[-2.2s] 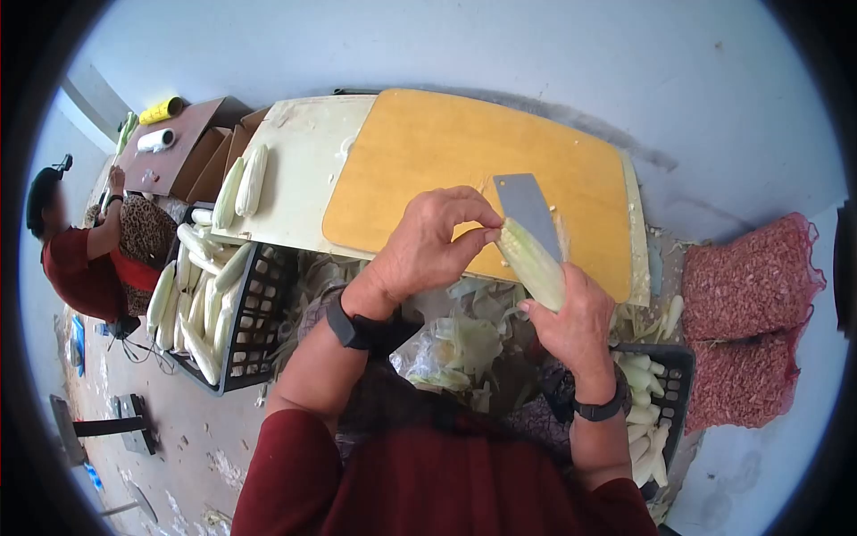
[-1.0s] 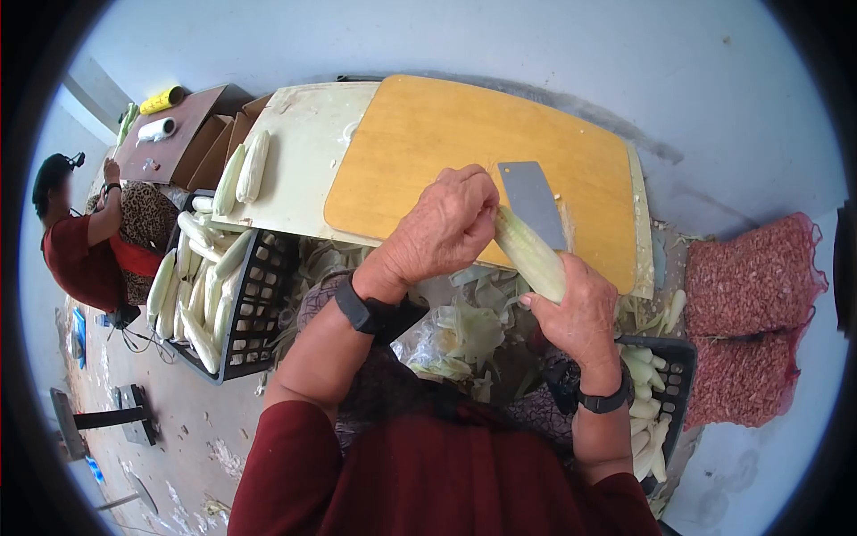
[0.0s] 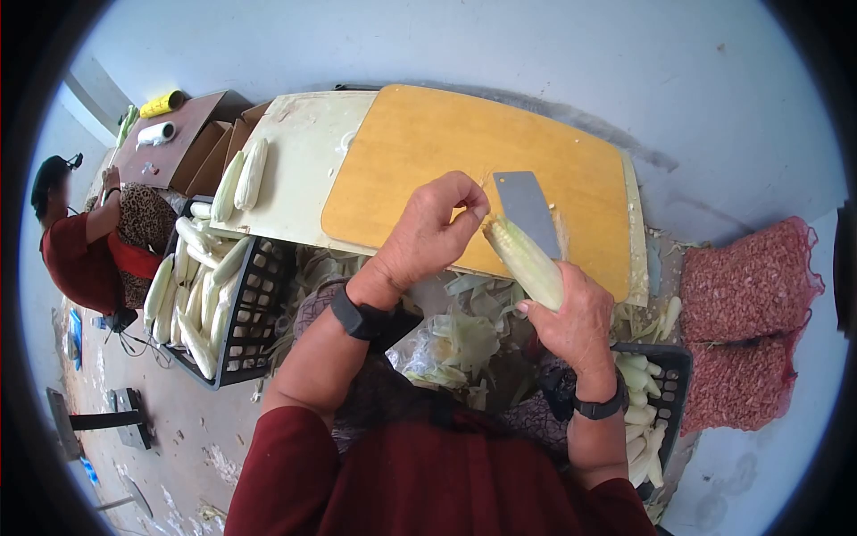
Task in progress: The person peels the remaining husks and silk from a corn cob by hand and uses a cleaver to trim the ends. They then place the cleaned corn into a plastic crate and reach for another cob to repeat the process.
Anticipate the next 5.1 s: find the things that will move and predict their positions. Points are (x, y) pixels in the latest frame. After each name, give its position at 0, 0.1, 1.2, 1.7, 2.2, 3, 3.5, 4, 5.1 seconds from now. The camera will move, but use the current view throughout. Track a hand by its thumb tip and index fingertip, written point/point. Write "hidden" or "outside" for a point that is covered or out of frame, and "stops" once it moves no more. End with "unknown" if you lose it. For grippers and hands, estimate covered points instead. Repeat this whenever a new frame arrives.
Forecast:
pale green corn cob: (528, 264) (529, 265) (526, 267) (526, 266) (532, 266) (527, 252) (509, 301) (510, 306) (510, 310)
left hand: (477, 211)/(478, 208) (480, 209)/(480, 206) (476, 223)/(475, 218) (474, 219)/(476, 214) (458, 201)/(457, 198) (540, 266)/(548, 248) (538, 294)/(542, 271) (538, 302)/(544, 277) (541, 308)/(543, 294)
right hand: (525, 304)/(555, 279) (526, 304)/(554, 277) (528, 308)/(550, 273) (525, 304)/(554, 285) (530, 307)/(556, 282) (512, 296)/(544, 270) (553, 280)/(563, 252) (562, 283)/(566, 260) (565, 282)/(572, 275)

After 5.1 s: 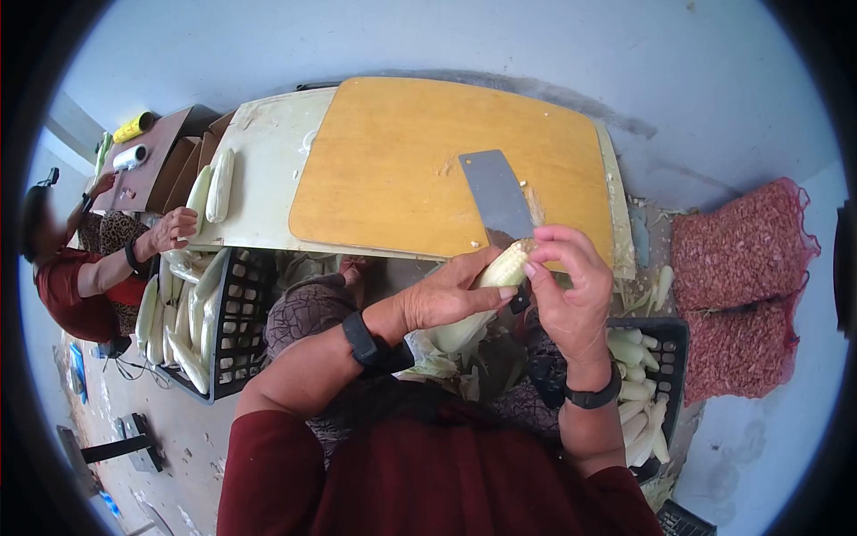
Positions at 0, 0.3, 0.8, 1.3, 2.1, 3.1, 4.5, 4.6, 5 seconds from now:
pale green corn cob: (481, 297) (480, 295) (478, 291) (480, 288) (478, 289) (471, 305) (450, 303) stops
left hand: (513, 292)/(516, 277) (510, 283)/(521, 264) (514, 274)/(521, 257) (512, 276)/(513, 264) (517, 278)/(515, 271) (514, 279)/(511, 275) (486, 287)/(499, 284) (488, 290)/(498, 286) (470, 267)/(493, 289)
right hand: (535, 263)/(541, 255) (526, 269)/(531, 263) (528, 271)/(530, 264) (538, 261)/(541, 241) (528, 263)/(529, 251) (531, 244)/(537, 246) (546, 229)/(534, 245) (582, 219)/(564, 236) (523, 262)/(524, 249)

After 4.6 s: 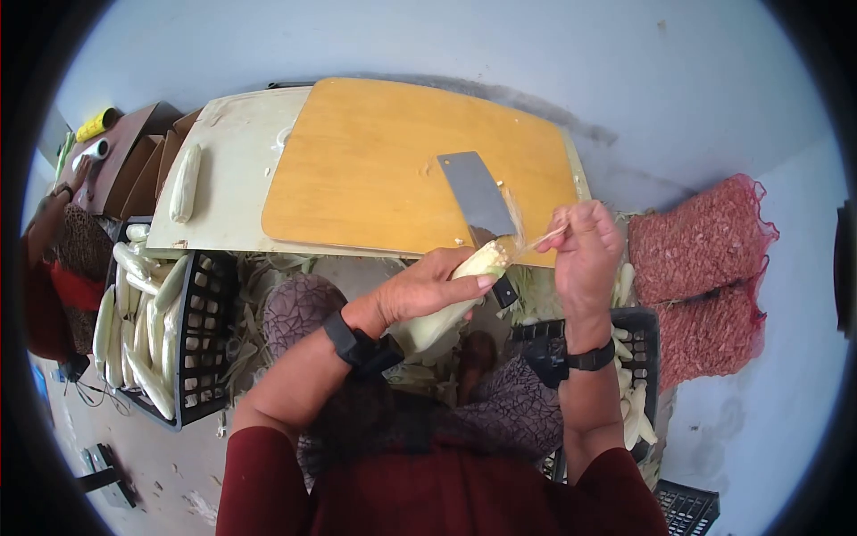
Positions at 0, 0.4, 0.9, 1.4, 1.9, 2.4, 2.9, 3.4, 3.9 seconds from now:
pale green corn cob: (454, 296) (456, 292) (448, 297) (450, 295) (445, 299) (441, 293) (432, 293) (418, 304) (424, 302)
left hand: (491, 278)/(494, 278) (475, 255)/(491, 280) (466, 242)/(487, 280) (466, 238)/(488, 281) (457, 237)/(483, 286) (447, 234)/(478, 283) (434, 236)/(471, 276) (427, 249)/(459, 285) (431, 243)/(465, 285)
right hand: (580, 205)/(564, 222) (527, 248)/(526, 236) (496, 245)/(499, 237) (499, 237)/(506, 240) (495, 223)/(501, 230) (509, 208)/(502, 221) (535, 276)/(531, 286) (463, 253)/(468, 218) (468, 245)/(468, 227)

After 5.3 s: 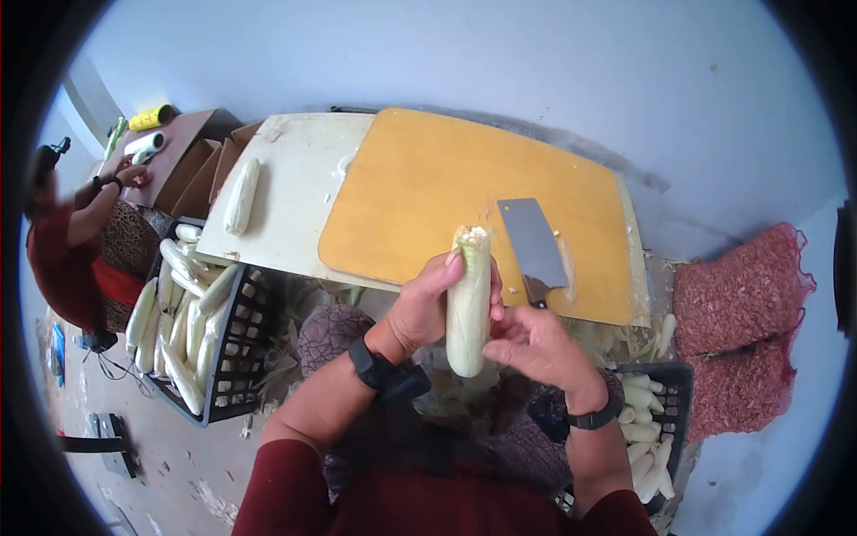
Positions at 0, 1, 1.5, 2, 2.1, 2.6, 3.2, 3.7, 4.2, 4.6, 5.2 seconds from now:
pale green corn cob: (469, 301) (495, 299) (505, 319) (503, 319) (505, 320) (503, 316) (507, 316) (507, 311) (505, 308) stops
left hand: (452, 248)/(497, 279) (502, 331)/(511, 295) (509, 354)/(524, 315) (509, 355)/(523, 313) (509, 354)/(524, 313) (505, 349)/(517, 308) (506, 350)/(513, 313) (503, 348)/(510, 313) (503, 342)/(503, 304) stops
right hand: (485, 349)/(490, 334) (553, 281)/(564, 254) (551, 284)/(556, 268) (555, 285)/(561, 281) (557, 284)/(562, 281) (550, 283)/(556, 270) (563, 276)/(567, 278) (582, 281)/(574, 287) (559, 282)/(563, 276) (562, 286)/(562, 284) (566, 286)/(568, 281)

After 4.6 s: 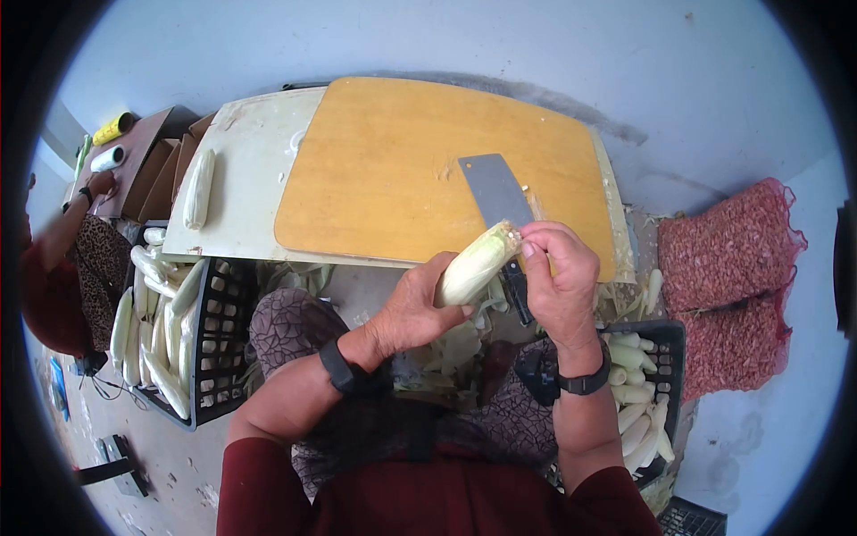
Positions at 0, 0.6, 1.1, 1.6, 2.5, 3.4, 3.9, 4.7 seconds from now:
right hand: (530, 244)/(530, 242) (535, 244)/(536, 238) (533, 239)/(530, 244) (539, 238)/(531, 246) (540, 255)/(539, 242) (521, 263)/(529, 239) (497, 265)/(522, 223) (492, 260)/(490, 239)

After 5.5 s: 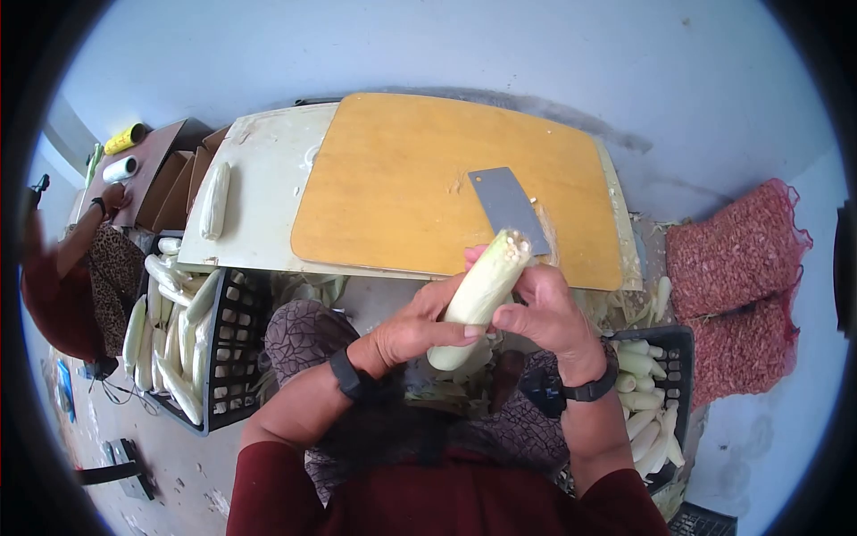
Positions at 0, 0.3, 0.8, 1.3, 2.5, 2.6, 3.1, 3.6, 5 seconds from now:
pale green corn cob: (479, 297) (491, 310) (500, 293) (495, 295) (486, 291) (487, 293) (490, 296) (492, 303) (492, 304)
left hand: (482, 333)/(500, 289) (491, 350)/(503, 317) (465, 267)/(484, 247) (476, 288)/(492, 262) (455, 245)/(458, 261) (435, 230)/(439, 249) (465, 285)/(479, 267) (476, 301)/(487, 282) (429, 241)/(428, 264)
right hand: (496, 314)/(481, 253) (475, 330)/(462, 283) (464, 309)/(483, 279) (457, 301)/(480, 276) (451, 312)/(483, 293) (452, 314)/(483, 295) (454, 315)/(482, 295) stops

